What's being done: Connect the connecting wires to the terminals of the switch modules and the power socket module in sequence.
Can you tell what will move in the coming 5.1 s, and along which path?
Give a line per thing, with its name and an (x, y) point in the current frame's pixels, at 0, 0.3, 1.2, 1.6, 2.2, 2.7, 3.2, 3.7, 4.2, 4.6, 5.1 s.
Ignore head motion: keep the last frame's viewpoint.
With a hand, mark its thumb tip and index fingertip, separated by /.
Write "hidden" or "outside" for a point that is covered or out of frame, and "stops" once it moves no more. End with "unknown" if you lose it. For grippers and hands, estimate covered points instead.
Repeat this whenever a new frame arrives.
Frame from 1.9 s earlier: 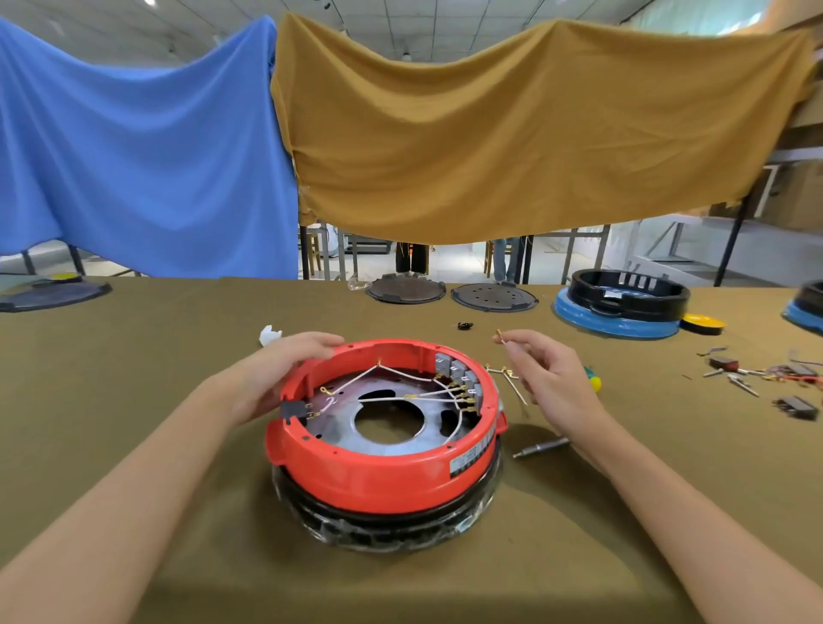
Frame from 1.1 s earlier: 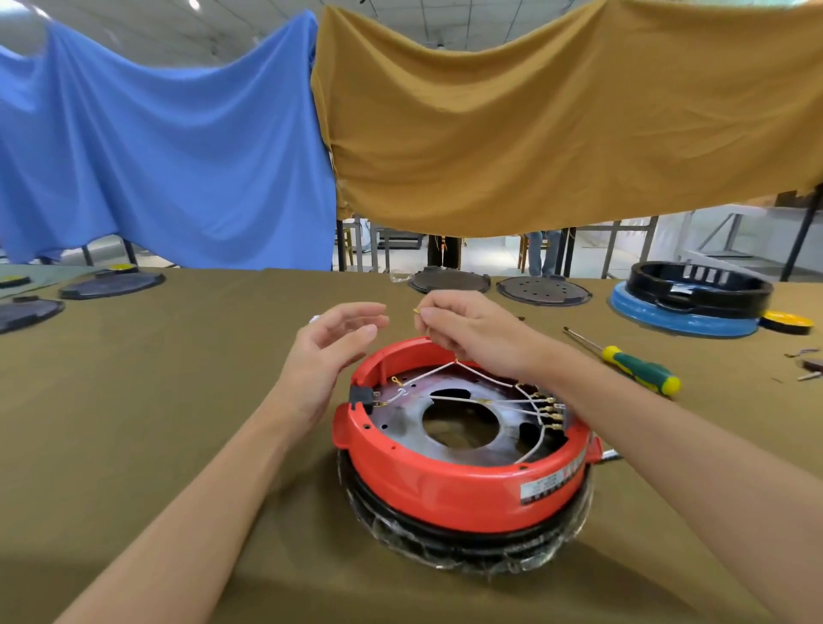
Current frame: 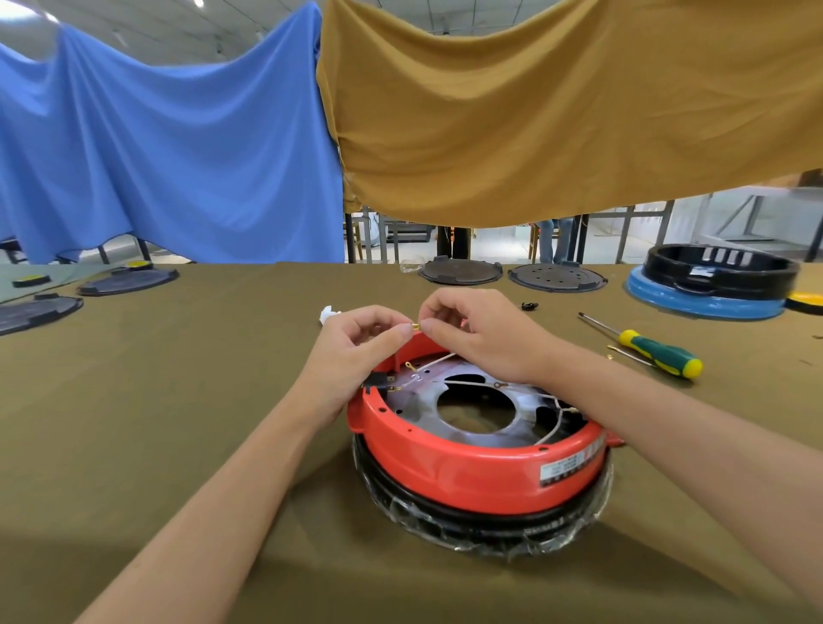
white wire with brass terminals: (435, 324) (440, 325) (419, 326) (422, 328) (438, 329) (409, 372) (409, 376) (405, 376) (401, 376) stops
left hand: (411, 329)/(414, 332) (412, 331)/(414, 334) (403, 327)/(405, 334) (407, 330)/(405, 340) (398, 326)/(403, 325) (400, 345)/(417, 333) (398, 344)/(413, 332) (397, 345)/(414, 333) (397, 348)/(414, 336) (398, 343)/(413, 334) (399, 350)/(411, 345)
right hand: (424, 323)/(422, 330) (425, 326)/(424, 332) (422, 326)/(418, 330) (418, 326)/(415, 327) (420, 327)/(418, 331) (401, 366)/(404, 371) (404, 371)/(406, 378) (402, 372)/(402, 380) (394, 373)/(397, 383) (401, 374)/(401, 387) (393, 369)/(412, 382)

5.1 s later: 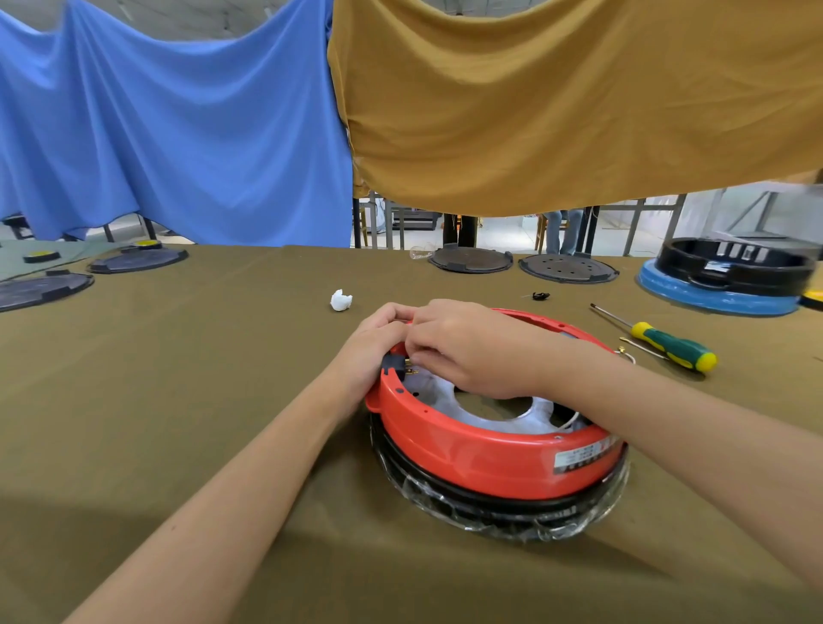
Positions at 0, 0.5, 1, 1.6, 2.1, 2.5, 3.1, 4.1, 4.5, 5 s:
white wire with brass terminals: (417, 363) (416, 362) (440, 340) (427, 351) (427, 358) (424, 364) (420, 365) (417, 368) (464, 381) (464, 381)
right hand: (410, 353)/(429, 366) (415, 351)/(433, 369) (429, 340)/(428, 348) (423, 345)/(422, 358) (419, 357)/(420, 363) (422, 364)/(422, 373) (414, 365)/(418, 378) (415, 364)/(420, 375) (445, 318)/(445, 327) (661, 315)/(647, 313)

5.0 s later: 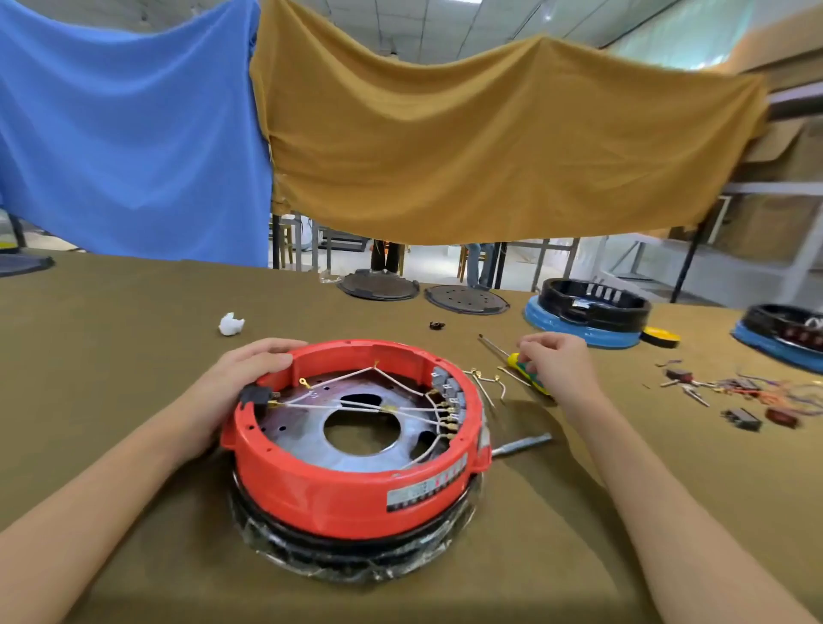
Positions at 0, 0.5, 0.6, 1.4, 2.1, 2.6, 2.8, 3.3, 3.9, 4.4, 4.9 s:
red round appliance housing with black base: (358, 453) (358, 453) (358, 454) (361, 453) (361, 476) stops
short white wire with ring terminal: (514, 377) (508, 373) (506, 371) (491, 328) (320, 343) (309, 358) (305, 356) (304, 356) (303, 358) (306, 359) (309, 347)
left hand: (292, 363)/(314, 352) (288, 361)/(313, 354) (290, 362)/(313, 353) (285, 374)/(313, 353) (288, 353)/(305, 337) (302, 362)/(302, 363) (301, 358)/(298, 363) (299, 357)/(295, 361) (292, 347)/(288, 358) (292, 350)/(286, 362) (287, 342)/(283, 353)
right hand: (524, 347)/(514, 345) (525, 374)/(520, 377) (523, 371)/(519, 372) (486, 325)/(485, 305) (320, 350)/(309, 344) (310, 370)/(312, 362) (313, 361)/(311, 354) (316, 354)/(313, 360) (316, 360)/(314, 366) (321, 356)/(320, 364) (329, 344)/(326, 358)

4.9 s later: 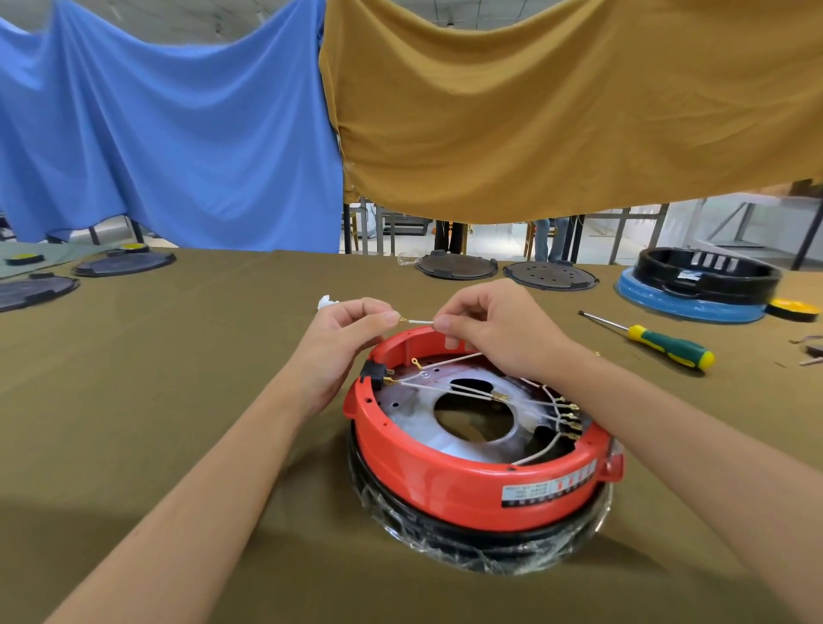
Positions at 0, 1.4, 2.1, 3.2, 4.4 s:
short white wire with ring terminal: (422, 322) (440, 336) (425, 364) (409, 370) (405, 372)
left hand: (398, 318)/(395, 328) (397, 319)/(410, 309) (400, 342)/(417, 327) (402, 347)/(428, 331) (400, 347)/(424, 335)
right hand: (436, 320)/(435, 332) (425, 334)/(423, 342) (405, 367)/(406, 377) (392, 369)/(396, 377) (390, 364)/(391, 376)

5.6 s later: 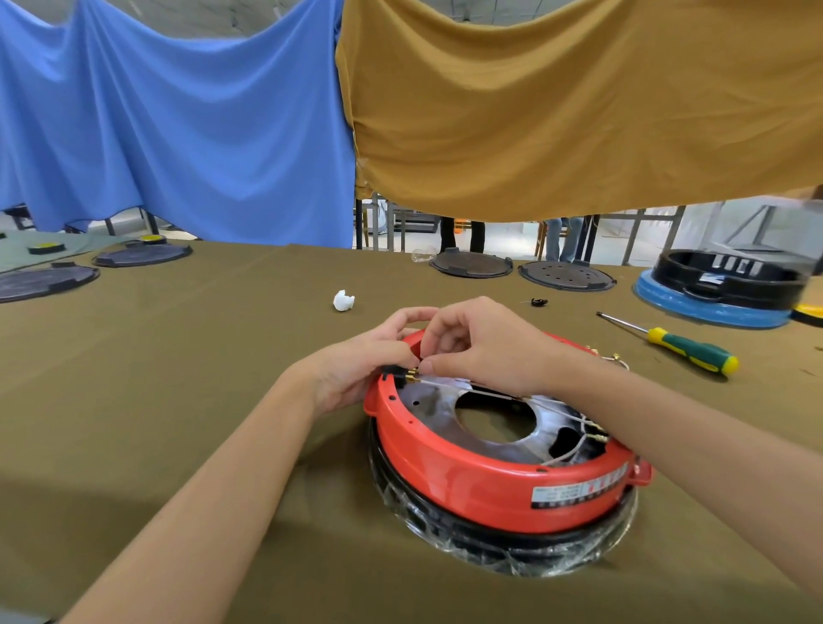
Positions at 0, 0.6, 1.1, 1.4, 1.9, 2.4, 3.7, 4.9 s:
red round appliance housing with black base: (503, 444) (501, 443) (501, 442) (500, 442) (502, 443) (498, 441) (455, 410) (480, 426)
short white wire with ring terminal: (430, 372) (436, 374) (447, 370) (448, 374) (524, 391) stops
bent white wire with brass terminals: hidden hidden hidden hidden hidden hidden (600, 367) (633, 330)
left hand: (414, 371)/(443, 323) (416, 368)/(444, 313) (416, 369)/(440, 318) (416, 368)/(439, 317) (415, 356)/(440, 317) (413, 352)/(446, 327) (386, 341)/(413, 302) (396, 341)/(438, 326)
right hand: (420, 369)/(425, 364) (436, 372)/(441, 381) (445, 362)/(448, 371) (444, 377)/(447, 381) (470, 316)/(469, 336) (566, 329)/(559, 324) (602, 353)/(606, 356) (637, 320)/(649, 311)

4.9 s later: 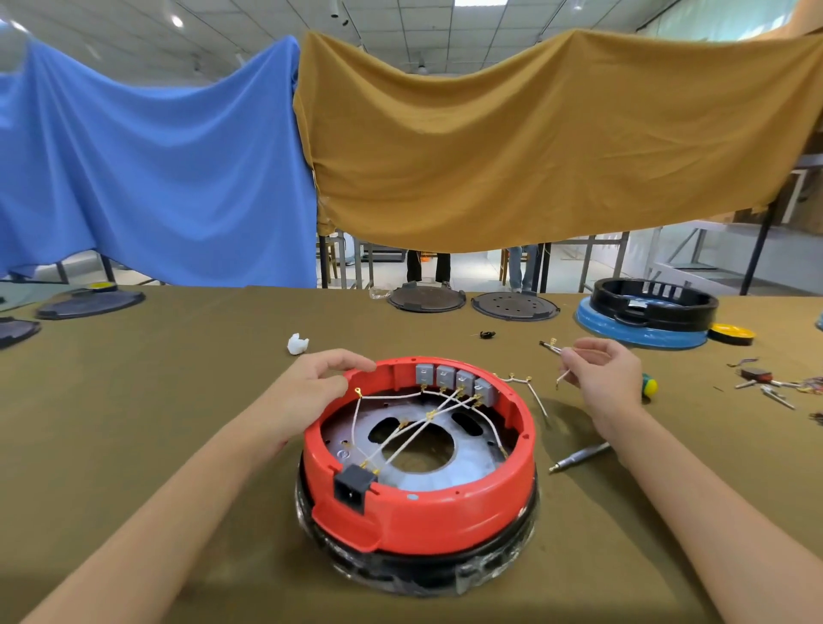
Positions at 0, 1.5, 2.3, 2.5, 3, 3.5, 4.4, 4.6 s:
red round appliance housing with black base: (419, 466) (432, 446) (432, 446) (432, 446) (432, 447) (434, 472) stops
bent white wire with brass terminals: (563, 360) (418, 345) (423, 345) (412, 346) (414, 346) (407, 371) (405, 395) (404, 395)
left hand: (339, 388)/(378, 370) (396, 336)/(405, 352) (407, 347)/(404, 338) (404, 345)/(402, 337) (382, 358)/(389, 332) (373, 377)/(382, 368) (404, 396)/(385, 394) (396, 398)/(383, 392)
right hand: (565, 351)/(575, 342) (421, 340)/(416, 334) (424, 334)/(418, 332) (413, 341)/(408, 333) (417, 342)/(413, 347) (410, 369)/(412, 375) (411, 385)/(410, 389) (413, 384)/(410, 389)

